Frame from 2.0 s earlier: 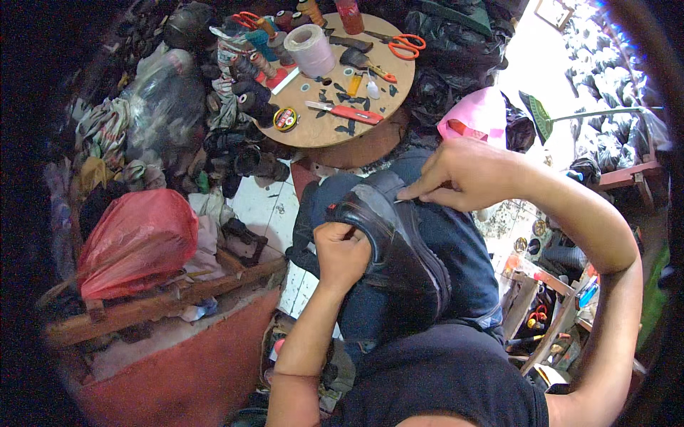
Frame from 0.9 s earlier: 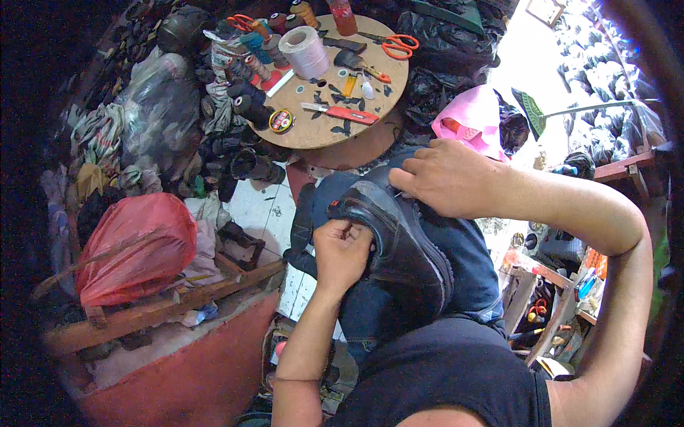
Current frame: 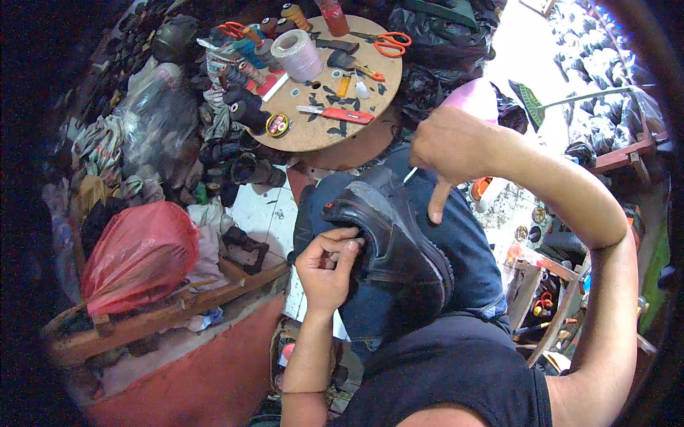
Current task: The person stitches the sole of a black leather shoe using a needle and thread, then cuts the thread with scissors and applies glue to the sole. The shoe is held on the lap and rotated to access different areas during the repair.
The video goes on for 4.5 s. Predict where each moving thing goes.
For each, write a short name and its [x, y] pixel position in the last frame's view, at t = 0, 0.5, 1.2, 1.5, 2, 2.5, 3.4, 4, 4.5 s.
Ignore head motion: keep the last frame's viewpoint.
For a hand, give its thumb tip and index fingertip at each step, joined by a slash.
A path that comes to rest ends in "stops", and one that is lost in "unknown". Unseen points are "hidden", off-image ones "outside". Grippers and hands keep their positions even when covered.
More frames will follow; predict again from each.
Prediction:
stitching awl with yellow-orange handle: [413, 173] [495, 168] [450, 183] [422, 190] [430, 190] [437, 190] [402, 180] [389, 185] [400, 180]
thin black thread: hidden hidden hidden hidden hidden hidden [327, 251] [308, 285] [309, 282]
left hand: [351, 244]/[348, 247] [279, 242]/[288, 253] [386, 252]/[375, 237] [377, 249]/[374, 245] [379, 248]/[372, 246] [358, 228]/[352, 224] [315, 266]/[306, 276] [310, 302]/[300, 320] [310, 294]/[309, 304]
right hand: [444, 226]/[444, 165] [493, 190]/[480, 190] [440, 155]/[439, 177] [422, 224]/[423, 183] [499, 129]/[495, 95] [428, 210]/[426, 172] [374, 221]/[419, 191] [376, 228]/[419, 188] [385, 221]/[416, 188]

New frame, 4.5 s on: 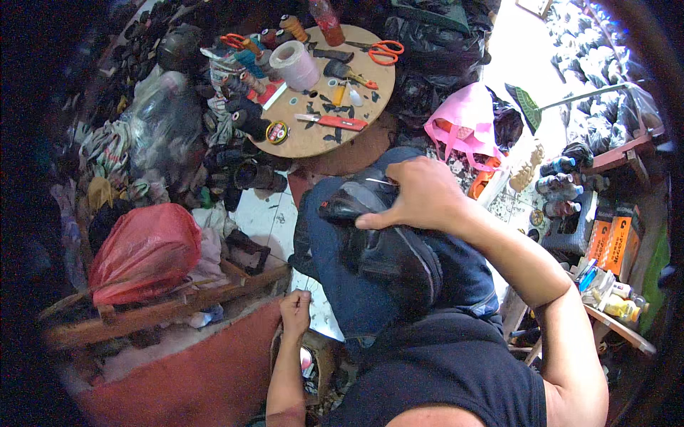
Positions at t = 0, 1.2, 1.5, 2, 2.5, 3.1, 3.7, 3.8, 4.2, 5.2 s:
stitching awl with yellow-orange handle: [387, 183] [388, 211] [383, 209] hidden hidden [410, 172] [480, 183] [472, 187] [415, 220] [428, 236]
thin black thread: [306, 282] [340, 241] [340, 238] [343, 235] hidden hidden hidden hidden hidden hidden
left hand: [306, 293]/[306, 303] [356, 233]/[354, 238] [355, 229]/[351, 240] [361, 225]/[362, 226] [361, 233]/[358, 240] [346, 238]/[341, 244] [305, 236]/[310, 236] [325, 233]/[328, 230] [347, 248]/[333, 264] [362, 202]/[381, 185]
right hand: [371, 221]/[403, 191] [428, 223]/[396, 210] [418, 212]/[391, 208] [409, 206]/[384, 204] [403, 209]/[393, 200] [427, 229]/[446, 179] [508, 138]/[478, 122] [452, 176]/[444, 160] [388, 178]/[390, 207] [401, 199]/[397, 220]

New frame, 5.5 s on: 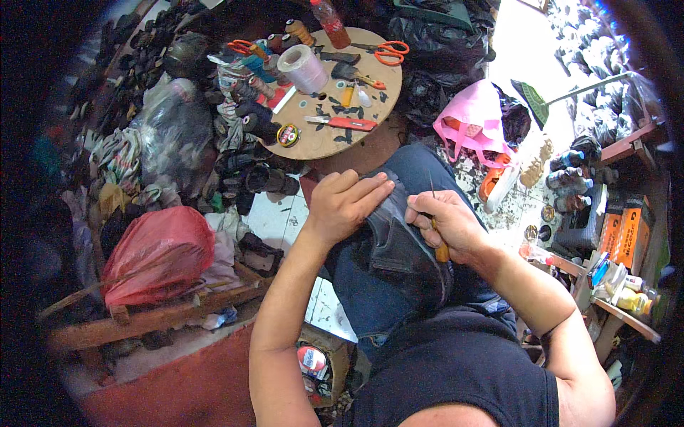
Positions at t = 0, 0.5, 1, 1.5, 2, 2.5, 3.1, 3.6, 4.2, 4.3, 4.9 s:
stitching awl with yellow-orange handle: [438, 231] [435, 225] [478, 199] [408, 219] hidden hidden [421, 212] [435, 188] [521, 136] [490, 180] [427, 219]
thin black thread: hidden [320, 274] [333, 263] [351, 248] [358, 246] [363, 244] [347, 243] hidden hidden hidden hidden
left hand: [374, 199]/[393, 183] [308, 287]/[303, 286] [300, 312]/[300, 313] [369, 240]/[367, 235] [383, 237]/[380, 233] [384, 233]/[382, 233] [375, 238]/[374, 234] [369, 238]/[363, 241] [297, 252]/[307, 261] [282, 250]/[295, 263] [331, 283]/[318, 301]
right hand: [411, 197]/[409, 218] [409, 184]/[403, 207] [475, 179]/[462, 183] [437, 235]/[412, 216] [443, 223]/[435, 215] [437, 215]/[426, 211] [421, 225]/[454, 207] [440, 245]/[466, 196] [562, 96]/[509, 79] [498, 141]/[474, 119] [397, 185]/[398, 212]

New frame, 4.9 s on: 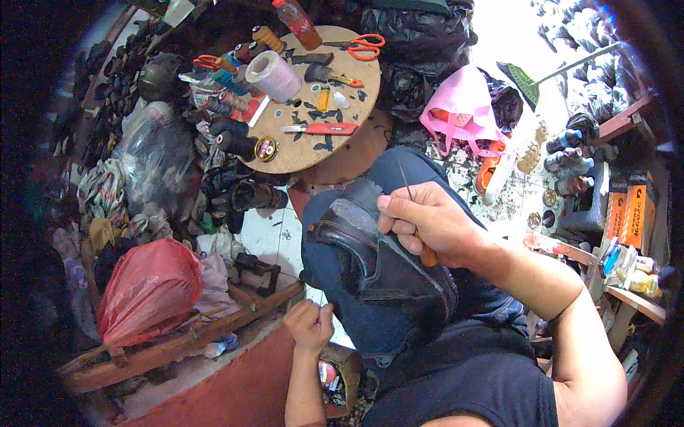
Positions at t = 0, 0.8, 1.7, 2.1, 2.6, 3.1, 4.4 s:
stitching awl with yellow-orange handle: [421, 233] [417, 246] hidden hidden [443, 203] [440, 216] hidden
left hand: [327, 303]/[315, 323] [305, 309]/[297, 300] [379, 259]/[377, 253] [380, 257]/[372, 256] [357, 259]/[355, 263] [334, 262]/[326, 270] [300, 335]/[306, 335]
right hand: [383, 197]/[387, 228] [440, 256]/[415, 242] [437, 236]/[433, 229] [420, 250]/[423, 244] [440, 253]/[474, 206] [483, 256]/[466, 217] [470, 219]/[456, 212]

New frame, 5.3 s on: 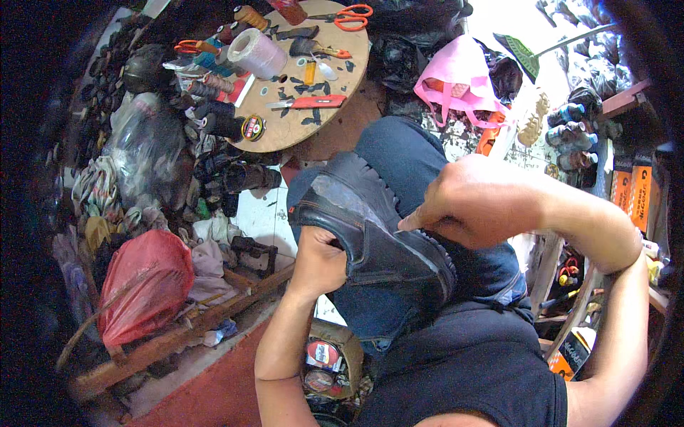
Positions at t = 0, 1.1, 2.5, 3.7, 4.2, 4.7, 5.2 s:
stitching awl with yellow-orange handle: [402, 230] [405, 223] [448, 224] [420, 236] [431, 223] hidden hidden
left hand: [372, 244]/[370, 235] [368, 247]/[374, 240] [346, 246]/[332, 240] [369, 244]/[373, 233] [383, 255]/[368, 204] [388, 239]/[380, 221] [383, 237]/[379, 216]
right hand: [436, 231]/[420, 230] [420, 227]/[418, 208] [430, 191]/[421, 222] [447, 246]/[423, 235] [440, 227]/[414, 229] [438, 238]/[418, 227] [427, 226]/[430, 210]

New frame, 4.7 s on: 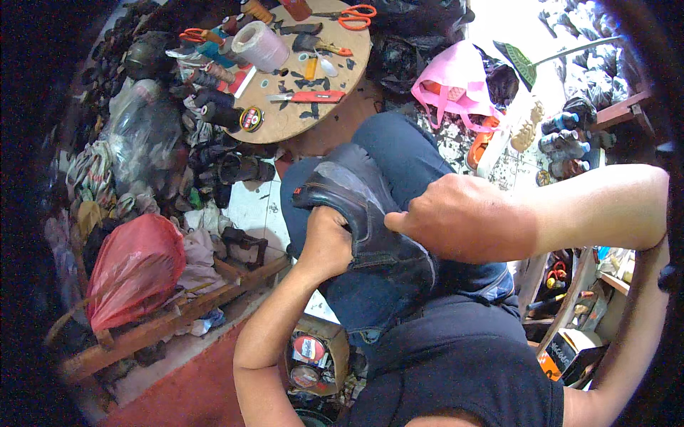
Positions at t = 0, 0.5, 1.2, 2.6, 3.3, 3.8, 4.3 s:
stitching awl with yellow-orange handle: hidden hidden [432, 196] [432, 229] [432, 226] [417, 233] [428, 224]
left hand: [380, 231]/[373, 212] [375, 229]/[371, 209] [358, 232]/[360, 219] [328, 250]/[312, 249] [293, 270]/[296, 278] [368, 257]/[373, 209] [373, 251]/[369, 205]
right hand: [428, 230]/[410, 219] [418, 220]/[422, 204] [422, 228]/[471, 194] [403, 193]/[406, 228] [451, 240]/[441, 225] [446, 244]/[421, 231] [444, 230]/[413, 231]

